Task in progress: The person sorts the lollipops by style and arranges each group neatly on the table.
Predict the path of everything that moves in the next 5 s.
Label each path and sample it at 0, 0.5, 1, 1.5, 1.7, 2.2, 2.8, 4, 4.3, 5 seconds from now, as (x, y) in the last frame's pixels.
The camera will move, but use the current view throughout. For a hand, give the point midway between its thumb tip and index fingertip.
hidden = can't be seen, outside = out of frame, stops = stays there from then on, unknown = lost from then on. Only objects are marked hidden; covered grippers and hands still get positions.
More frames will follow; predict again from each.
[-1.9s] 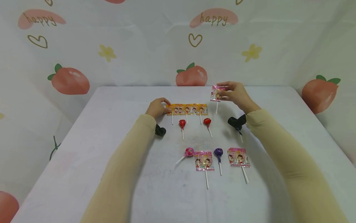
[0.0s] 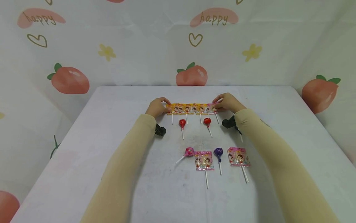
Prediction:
flat lollipop in pink wrapper: (205, 162) (205, 162) (205, 162) (205, 162) (205, 162) (205, 162) (205, 162) (204, 161) (204, 158) (205, 154)
right hand: (212, 105) (212, 105) (214, 102) (216, 85) (215, 86) (201, 121) (196, 151) (201, 160) (203, 156) (204, 152)

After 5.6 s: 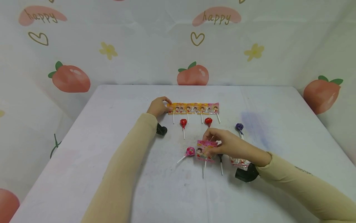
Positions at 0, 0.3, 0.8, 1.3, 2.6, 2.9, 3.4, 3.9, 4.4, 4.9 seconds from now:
flat lollipop in pink wrapper: (206, 151) (208, 143) (221, 121) (228, 104) (228, 103) (227, 107) (226, 108) stops
right hand: (204, 149) (205, 141) (220, 115) (229, 96) (227, 97) (227, 101) (225, 104) stops

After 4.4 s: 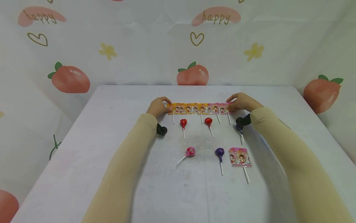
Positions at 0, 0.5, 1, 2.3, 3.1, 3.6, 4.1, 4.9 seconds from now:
right hand: (226, 105) (226, 105) (226, 105) (240, 102) (242, 143) (244, 154) (240, 158) (247, 158)

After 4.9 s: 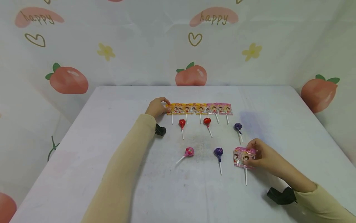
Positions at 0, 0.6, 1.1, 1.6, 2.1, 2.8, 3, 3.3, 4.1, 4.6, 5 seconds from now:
flat lollipop in pink wrapper: (245, 159) (244, 145) (249, 110) (249, 94) (244, 102) (240, 109) stops
right hand: (246, 157) (242, 140) (248, 103) (249, 87) (245, 97) (240, 104) stops

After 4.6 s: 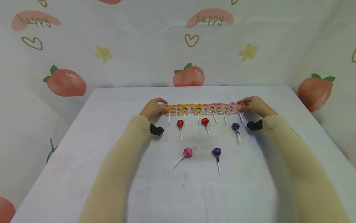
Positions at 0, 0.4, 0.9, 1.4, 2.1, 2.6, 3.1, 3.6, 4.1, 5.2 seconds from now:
round pink lollipop: (187, 153) (187, 153) (187, 153) (187, 153) (188, 153) (176, 126) (164, 129) (165, 142) (168, 148) (168, 149)
left hand: (165, 106) (166, 103) (181, 117) (189, 144) (190, 156) (177, 126) (164, 128) (166, 142) (168, 148) (169, 150)

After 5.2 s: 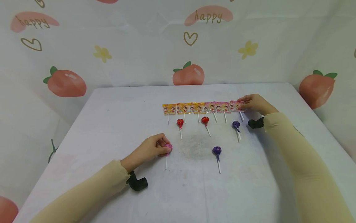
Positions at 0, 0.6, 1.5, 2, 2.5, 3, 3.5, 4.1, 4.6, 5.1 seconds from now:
round red lollipop: (180, 123) (180, 123) (180, 123) (180, 123) (180, 123) (180, 124) (179, 123) (178, 119) (177, 142) (177, 149)
right hand: (238, 104) (240, 96) (204, 90) (179, 114) (175, 120) (176, 122) (176, 122) (174, 119) (174, 142) (173, 150)

